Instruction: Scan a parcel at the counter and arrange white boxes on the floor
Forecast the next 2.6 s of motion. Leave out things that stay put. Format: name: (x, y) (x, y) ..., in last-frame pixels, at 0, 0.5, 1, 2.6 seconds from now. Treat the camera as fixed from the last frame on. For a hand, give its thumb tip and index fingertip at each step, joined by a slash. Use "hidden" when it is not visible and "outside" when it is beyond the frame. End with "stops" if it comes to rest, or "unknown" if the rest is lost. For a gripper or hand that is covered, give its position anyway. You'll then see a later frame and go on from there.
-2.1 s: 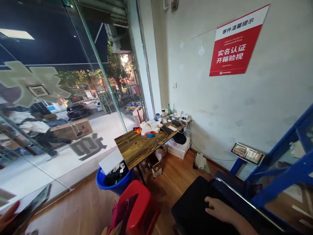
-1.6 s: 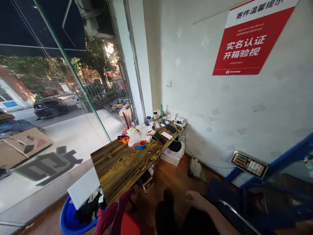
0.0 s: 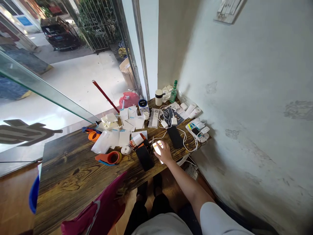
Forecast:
magenta plastic mailer parcel: (100, 209) (94, 214) (90, 203) (106, 166)
smartphone with lit screen: (158, 150) (160, 152) (159, 151) (133, 203)
left hand: (139, 183)/(142, 176) (133, 182)/(141, 181) (66, 220)/(65, 201) (94, 167)/(102, 150)
right hand: (155, 152)/(156, 143) (163, 157)/(163, 149) (160, 162)/(164, 150) (145, 197)/(129, 183)

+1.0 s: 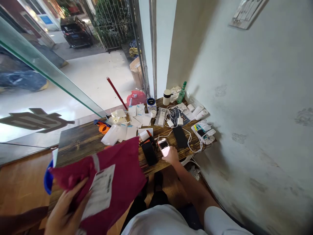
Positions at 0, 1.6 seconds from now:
magenta plastic mailer parcel: (105, 183) (123, 152)
smartphone with lit screen: (164, 148) (146, 183)
left hand: (87, 192)/(85, 177) (113, 150)/(119, 137)
right hand: (165, 159)/(169, 148) (160, 175)/(144, 165)

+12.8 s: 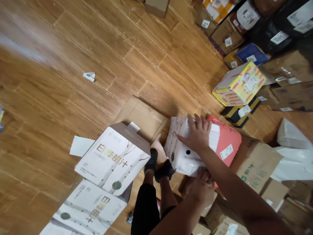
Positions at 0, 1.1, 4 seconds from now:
white birch-print carton: (192, 147) (212, 167) (151, 145)
left hand: (216, 188)/(218, 178) (190, 186)/(186, 178) (140, 153)/(145, 144)
right hand: (181, 135)/(193, 116) (229, 160)/(238, 165) (163, 136)/(170, 134)

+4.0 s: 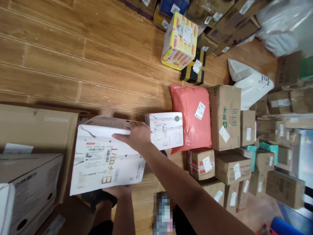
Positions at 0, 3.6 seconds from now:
white birch-print carton: (109, 157) (127, 143)
white birch-print carton: (27, 193) (161, 88)
left hand: (101, 175)/(107, 158) (116, 206)/(118, 191)
right hand: (110, 136)/(128, 129) (150, 79)/(142, 81)

